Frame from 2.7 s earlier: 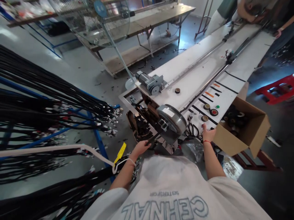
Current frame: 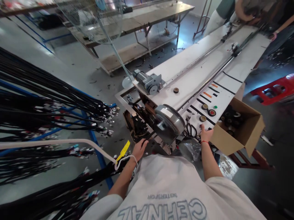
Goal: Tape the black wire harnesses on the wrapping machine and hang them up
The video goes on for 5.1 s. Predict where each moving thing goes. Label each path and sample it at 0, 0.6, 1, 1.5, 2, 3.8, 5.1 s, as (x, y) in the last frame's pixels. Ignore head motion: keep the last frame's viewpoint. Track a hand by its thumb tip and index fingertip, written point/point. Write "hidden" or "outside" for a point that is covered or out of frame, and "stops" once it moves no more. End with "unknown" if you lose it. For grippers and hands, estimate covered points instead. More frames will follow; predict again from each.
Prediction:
black-handled scissors: (190, 128) (190, 128) (190, 128) (190, 128) (190, 128) hidden (165, 140)
left hand: (147, 141)/(148, 143) (158, 133)/(157, 134) (158, 134)/(156, 134) (152, 141)/(151, 137) (157, 132)/(157, 133) (157, 120)/(155, 122) (159, 120)/(158, 123)

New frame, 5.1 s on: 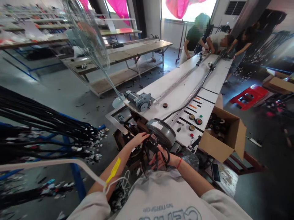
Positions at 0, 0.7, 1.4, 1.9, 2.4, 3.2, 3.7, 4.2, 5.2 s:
black-handled scissors: (158, 154) (156, 149) (180, 132) (182, 134) stops
black wire harness: (171, 116) (171, 115) (172, 116) (168, 117) (145, 156) (139, 151) (121, 160) (120, 166) (157, 146)
left hand: (151, 134)/(150, 138) (146, 133)/(148, 132) (145, 137)/(148, 136) (136, 153)/(143, 145) (139, 142)/(145, 143) (134, 162)/(141, 158) (117, 182)/(119, 182) (115, 195)/(118, 195) (154, 143)/(156, 148)
right hand: (159, 144)/(150, 161) (155, 142)/(155, 157) (180, 134)/(180, 134) (149, 133)/(150, 134) (132, 165)/(142, 167) (126, 174)/(126, 168) (122, 156)/(124, 156) (123, 158)/(125, 159) (146, 172)/(144, 172)

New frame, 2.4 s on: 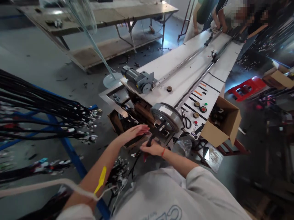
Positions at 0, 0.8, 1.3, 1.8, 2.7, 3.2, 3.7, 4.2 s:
black wire harness: (151, 141) (146, 136) (129, 146) (127, 151) (161, 131) (153, 141) (147, 149) (143, 149)
left hand: (144, 127)/(148, 128) (143, 148)/(149, 144) (120, 162)/(121, 162) (118, 173)/(121, 172) (160, 129)/(161, 134) (146, 151)/(144, 157) (131, 167)/(129, 173) (122, 177)/(126, 172)
right hand: (138, 149)/(148, 151) (133, 158)/(132, 152) (129, 142)/(130, 141) (130, 144)/(132, 145) (150, 154)/(148, 154) (162, 123)/(164, 123) (153, 125)/(158, 137) (162, 115)/(163, 122)

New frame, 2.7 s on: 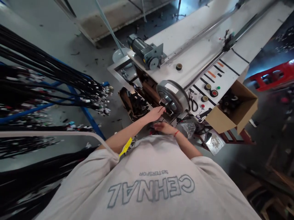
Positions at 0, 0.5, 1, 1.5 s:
black wire harness: (166, 110) (157, 117) (151, 123) (147, 123)
left hand: (165, 107)/(166, 112) (150, 125)/(148, 130) (136, 135)/(135, 140) (129, 141)/(133, 139)
right hand: (154, 129)/(152, 129) (168, 102)/(170, 102) (158, 102)/(162, 115) (168, 93)/(169, 101)

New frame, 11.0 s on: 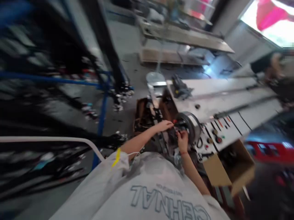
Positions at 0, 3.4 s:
black wire harness: (176, 126) (173, 137)
right hand: (180, 134)/(182, 135) (195, 118)/(195, 118)

